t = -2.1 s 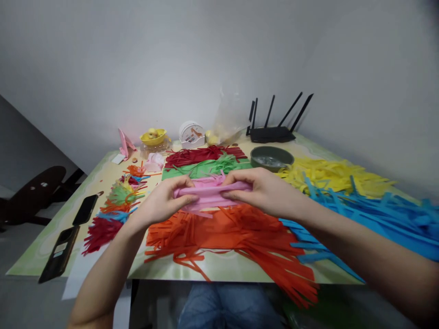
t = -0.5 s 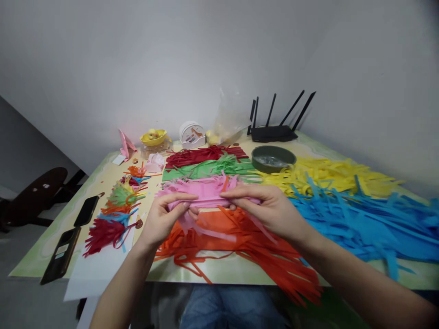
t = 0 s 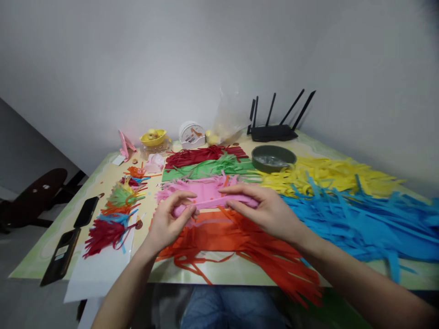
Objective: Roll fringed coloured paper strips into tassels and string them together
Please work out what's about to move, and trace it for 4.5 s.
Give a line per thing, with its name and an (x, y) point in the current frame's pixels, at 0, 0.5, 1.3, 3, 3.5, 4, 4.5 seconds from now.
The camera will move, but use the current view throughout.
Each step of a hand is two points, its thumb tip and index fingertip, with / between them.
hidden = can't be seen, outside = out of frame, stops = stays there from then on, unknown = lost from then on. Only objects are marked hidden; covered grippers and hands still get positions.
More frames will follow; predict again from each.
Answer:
pink fringed paper strip: (209, 204) (209, 201) (209, 208) (193, 181) (202, 185) (208, 189) (211, 192)
left hand: (196, 207)/(196, 203) (194, 205)/(198, 202) (201, 206)/(207, 210) (185, 161)/(181, 166) (204, 170)/(202, 171) (208, 172)/(207, 181) (210, 172)/(205, 184)
right hand: (228, 201)/(221, 198) (228, 201)/(219, 200) (229, 210)/(215, 209) (259, 154)/(262, 150) (229, 161)/(225, 161) (210, 177)/(206, 175) (212, 177)/(206, 176)

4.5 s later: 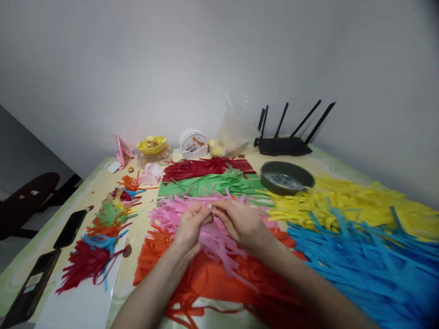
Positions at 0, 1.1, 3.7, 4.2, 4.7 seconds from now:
pink fringed paper strip: (215, 233) (217, 220) hidden hidden hidden
right hand: (217, 212)/(209, 209) (216, 209)/(213, 211) outside unknown

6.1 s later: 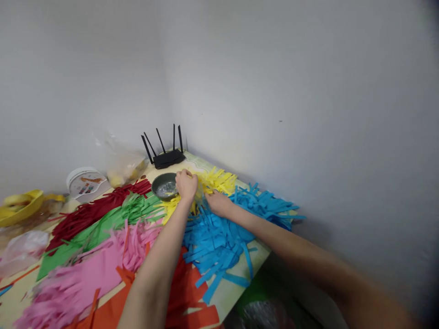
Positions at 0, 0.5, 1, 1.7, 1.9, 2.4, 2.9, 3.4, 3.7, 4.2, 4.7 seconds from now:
yellow fringed paper strip: (195, 189) (124, 166) (37, 298) outside outside (41, 303) (59, 295) (48, 318) (34, 325) (52, 309) (30, 322)
left hand: (192, 177)/(192, 176) (88, 165)/(85, 166) (8, 327)/(10, 319) outside outside outside/(7, 320) (33, 328)/(47, 296) outside outside outside/(29, 314) outside
right hand: (206, 205)/(205, 199) (204, 206)/(205, 201) (62, 313)/(49, 279) (48, 316)/(56, 314) (69, 306)/(45, 308) (46, 321)/(27, 282) (83, 282)/(70, 287) (77, 294)/(63, 314) (51, 325)/(58, 313) (67, 301)/(79, 295) (68, 297)/(58, 309)

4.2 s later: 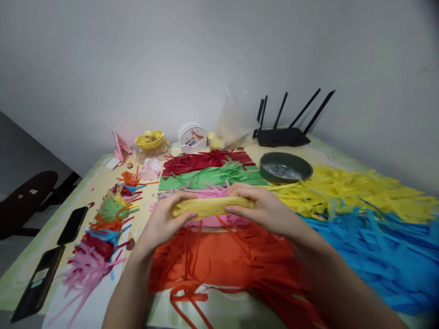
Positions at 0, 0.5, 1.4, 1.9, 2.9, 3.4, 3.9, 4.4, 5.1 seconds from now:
yellow fringed paper strip: (211, 207) (210, 206) (212, 204) (213, 204) (213, 204) (212, 214) (214, 217) (217, 214) (204, 212)
left hand: (196, 212)/(195, 201) (185, 207)/(192, 210) (194, 209)/(194, 211) (188, 208)/(194, 211) (192, 207)/(197, 203) (194, 224)/(203, 229) (207, 218)/(207, 226) (200, 213)/(211, 206) (193, 196)/(194, 192)
right hand: (225, 208)/(228, 209) (236, 206)/(230, 210) (231, 203)/(229, 203) (236, 204)/(228, 207) (234, 204)/(226, 202) (239, 210)/(228, 216) (236, 217)/(223, 227) (212, 214)/(213, 217) (193, 201)/(191, 195)

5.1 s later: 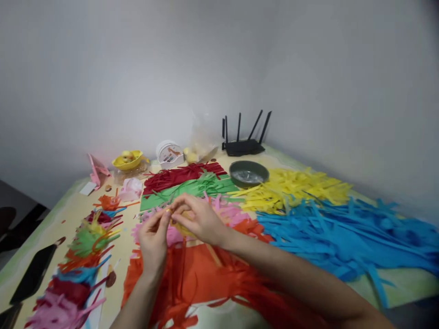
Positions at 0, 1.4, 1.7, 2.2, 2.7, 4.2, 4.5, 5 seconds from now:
yellow fringed paper strip: (182, 228) (171, 227) (166, 230) (173, 227) (168, 226) (177, 233) (180, 241) outside
left hand: (170, 214)/(172, 210) (187, 218)/(188, 212) (186, 215)/(187, 221) (190, 217)/(191, 224) (188, 220)/(191, 222) (190, 226)/(189, 223) (191, 229)/(187, 230) (167, 289)/(166, 276)
right hand: (170, 219)/(169, 214) (192, 213)/(195, 211) (190, 219)/(186, 216) (193, 221)/(191, 223) (189, 217)/(195, 219) (193, 224)/(196, 226) (195, 223)/(200, 228) (214, 260)/(203, 243)

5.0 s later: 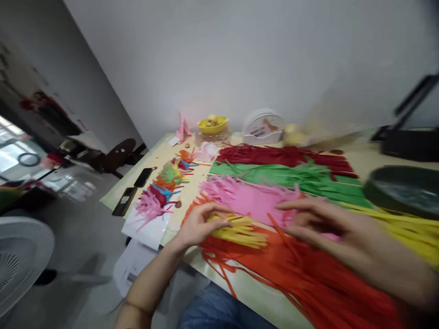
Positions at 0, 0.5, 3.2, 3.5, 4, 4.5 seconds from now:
yellow fringed paper strip: (235, 231) (136, 228) (158, 205) stops
green fringed paper strip: hidden hidden (191, 129) (215, 141) (273, 167) (278, 178)
left hand: (227, 221)/(226, 215) (163, 217)/(167, 216) (181, 109)/(177, 107) (211, 134)/(212, 130) (258, 165)/(259, 166) (241, 175)/(261, 167)
right hand: (291, 229)/(281, 211) (315, 177)/(306, 174) unknown

